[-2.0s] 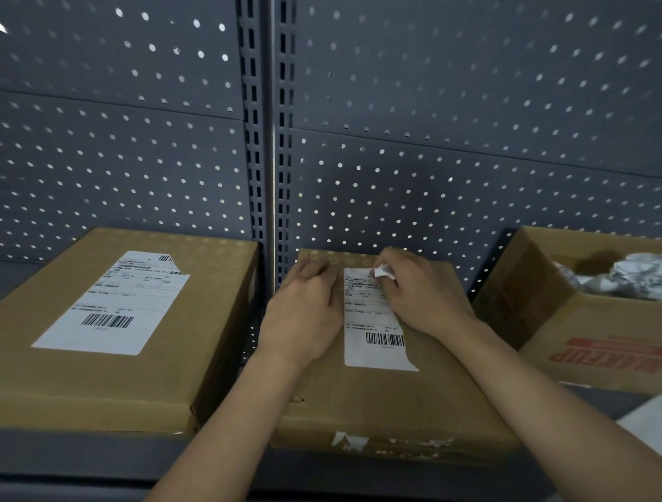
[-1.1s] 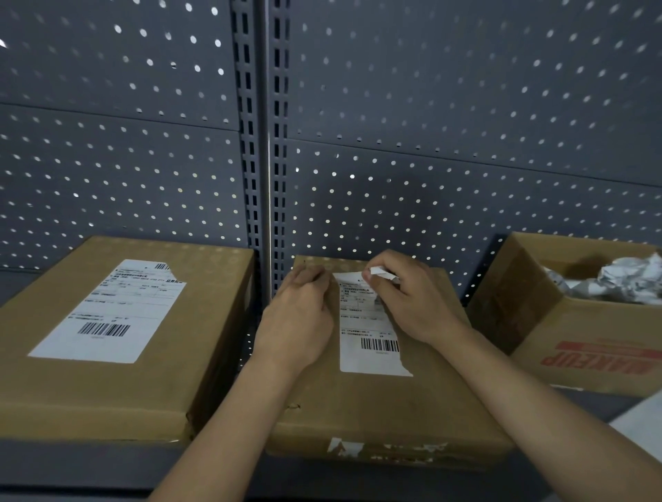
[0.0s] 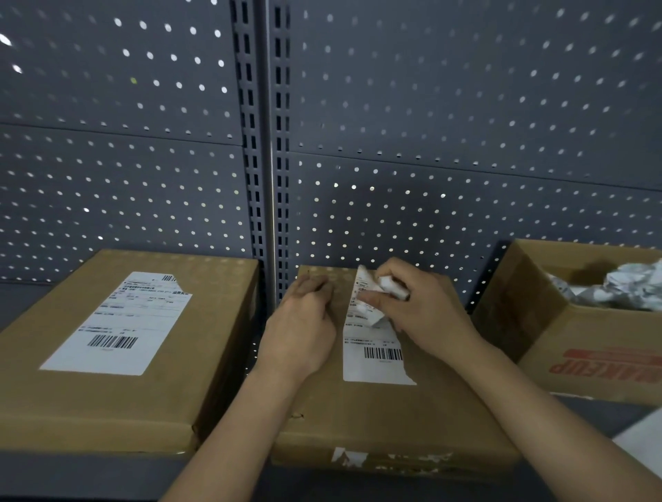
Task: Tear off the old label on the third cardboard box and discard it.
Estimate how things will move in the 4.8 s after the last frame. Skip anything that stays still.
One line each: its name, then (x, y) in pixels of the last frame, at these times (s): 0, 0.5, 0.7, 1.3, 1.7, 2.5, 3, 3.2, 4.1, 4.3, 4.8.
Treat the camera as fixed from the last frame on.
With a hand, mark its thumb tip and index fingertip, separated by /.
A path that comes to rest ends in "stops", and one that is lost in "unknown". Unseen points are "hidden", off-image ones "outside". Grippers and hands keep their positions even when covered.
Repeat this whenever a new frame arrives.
old white shipping label: (372, 329) (372, 330) (374, 334) (380, 347) (378, 350) (367, 354) (378, 364) (384, 359) (387, 347) stops
right hand: (359, 292)/(379, 293) (387, 288)/(367, 261) (393, 298)/(370, 289) (373, 306)/(381, 312) (370, 330)/(363, 324) (341, 359)/(341, 322) (370, 341)/(373, 356) (381, 327)/(377, 342) (392, 351)/(381, 350) (407, 332)/(388, 330) (384, 385)/(382, 331)

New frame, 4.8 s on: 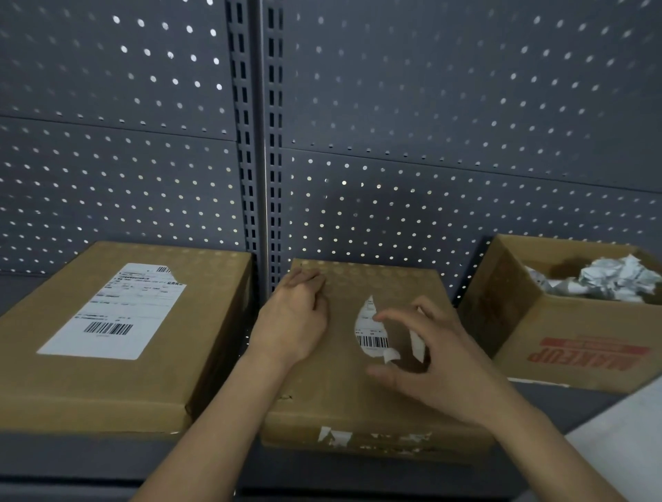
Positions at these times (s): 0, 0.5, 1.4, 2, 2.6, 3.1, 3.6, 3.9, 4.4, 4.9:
right hand: (369, 367)/(368, 318) (417, 317)/(397, 310) (381, 280)/(381, 291) (378, 292)/(377, 299) (383, 293)/(379, 299) (381, 295)/(376, 300) (377, 297)/(372, 301) (373, 290)/(375, 297) (372, 294)/(373, 297) (372, 298)/(373, 301)

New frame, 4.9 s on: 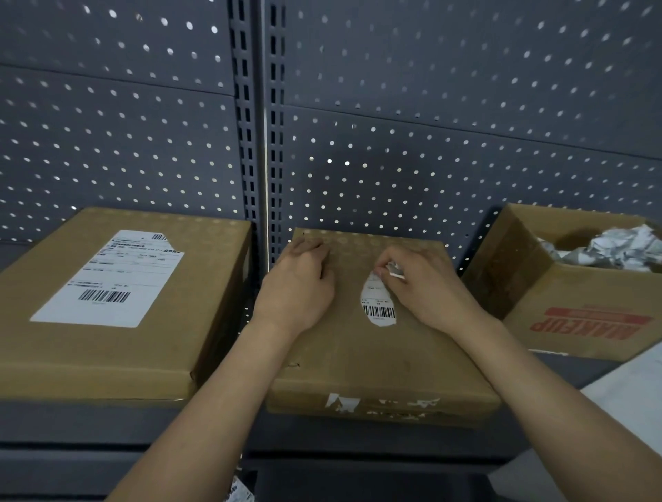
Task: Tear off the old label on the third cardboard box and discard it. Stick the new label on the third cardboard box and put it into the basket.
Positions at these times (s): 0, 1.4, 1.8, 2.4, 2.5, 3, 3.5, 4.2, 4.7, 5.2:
old white shipping label: (379, 299) (380, 303) (391, 297) (388, 299) (387, 301) (385, 313) (435, 267) (618, 292) outside outside
white label backing strip: (626, 398) (626, 398) (626, 398) (626, 398) (626, 398) (626, 398) (626, 398) (626, 398) (626, 398) outside
left hand: (325, 263)/(328, 239) (325, 263)/(327, 236) (324, 262)/(328, 239) (325, 263)/(330, 242) (325, 263)/(330, 242) (326, 262)/(330, 239) (330, 256)/(343, 246) (478, 288)/(472, 299) outside/(633, 401) outside/(617, 373)
right hand: (377, 268)/(378, 271) (387, 267)/(390, 281) (357, 308)/(398, 286) (365, 291)/(377, 291) (365, 290)/(352, 273) (382, 298)/(360, 289) (413, 257)/(404, 226) (628, 258)/(618, 269) outside outside

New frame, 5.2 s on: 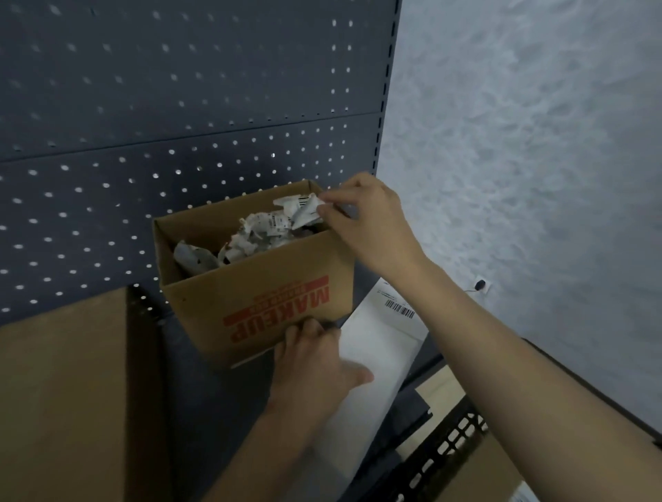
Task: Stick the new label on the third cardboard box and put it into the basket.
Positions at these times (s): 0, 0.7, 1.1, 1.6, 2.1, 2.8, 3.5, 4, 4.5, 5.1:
new white shipping label: (399, 304) (395, 299) (394, 316) (393, 327) (402, 313) (387, 326) (385, 323) (385, 322) (392, 320) (412, 317)
white label backing strip: (367, 383) (359, 377) (354, 403) (381, 456) (381, 470) (394, 501) (383, 493) (382, 485) (395, 455) (382, 455)
left hand: (372, 367)/(340, 330) (344, 362)/(342, 349) (340, 367)/(359, 349) (371, 358)/(388, 365) (361, 378)/(398, 351) (373, 354)/(390, 363) (379, 362)/(388, 353) (379, 362)/(386, 357) (367, 359)/(384, 340) (357, 355)/(372, 333)
right hand: (319, 202)/(314, 196) (329, 190)/(321, 195) (362, 222)/(352, 222) (385, 329)/(377, 334) (380, 343)/(377, 341) (379, 355)/(373, 352) (384, 352)/(374, 349) (385, 356)/(377, 350) (408, 332)/(404, 344) (451, 312)/(442, 324)

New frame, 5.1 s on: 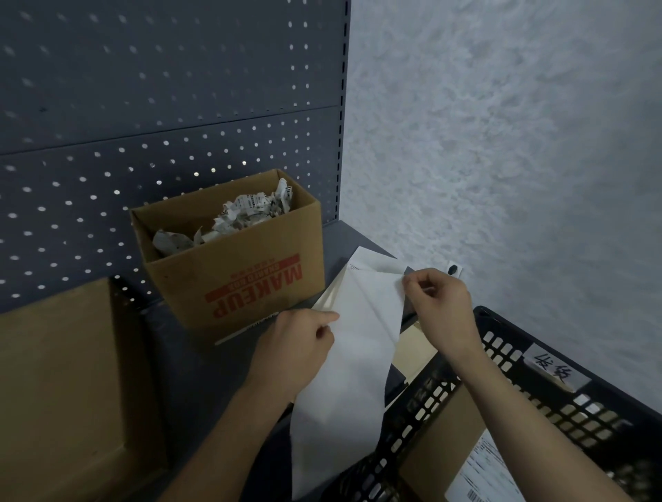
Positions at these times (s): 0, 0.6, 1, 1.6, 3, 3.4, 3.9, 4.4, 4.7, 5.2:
new white shipping label: (379, 290) (407, 288) (422, 280) (433, 262) (359, 271) (276, 294) outside outside outside outside
white label backing strip: (344, 383) (341, 366) (340, 362) (336, 359) (347, 323) stops
left hand: (329, 321)/(341, 302) (322, 331)/(320, 340) (313, 328)/(304, 343) (309, 322)/(304, 338) (342, 271)/(362, 278) (242, 312)/(271, 301) outside outside outside outside
right hand: (409, 278)/(402, 289) (449, 259)/(439, 267) (477, 252)/(465, 264) (495, 238)/(483, 241) (374, 314)/(366, 310) (257, 391)/(269, 366) (23, 367)/(28, 382) outside outside outside

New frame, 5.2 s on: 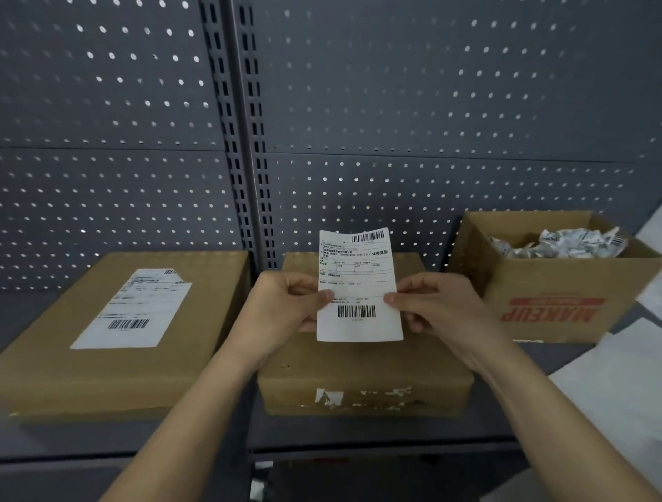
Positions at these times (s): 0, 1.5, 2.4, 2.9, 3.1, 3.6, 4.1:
new white shipping label: (358, 287) (356, 296) (356, 303) (360, 308) (361, 310) (363, 312) (352, 307)
left hand: (332, 293)/(335, 291) (337, 316)/(344, 282) (342, 331)/(339, 287) (346, 285)/(342, 270) (344, 280)/(341, 262) (350, 286)/(339, 260) (339, 293)/(332, 261)
right hand: (384, 299)/(387, 295) (379, 317)/(390, 305) (371, 335)/(375, 324) (361, 277)/(368, 282) (366, 267)/(373, 273) (357, 264)/(371, 274) (358, 296)/(361, 269)

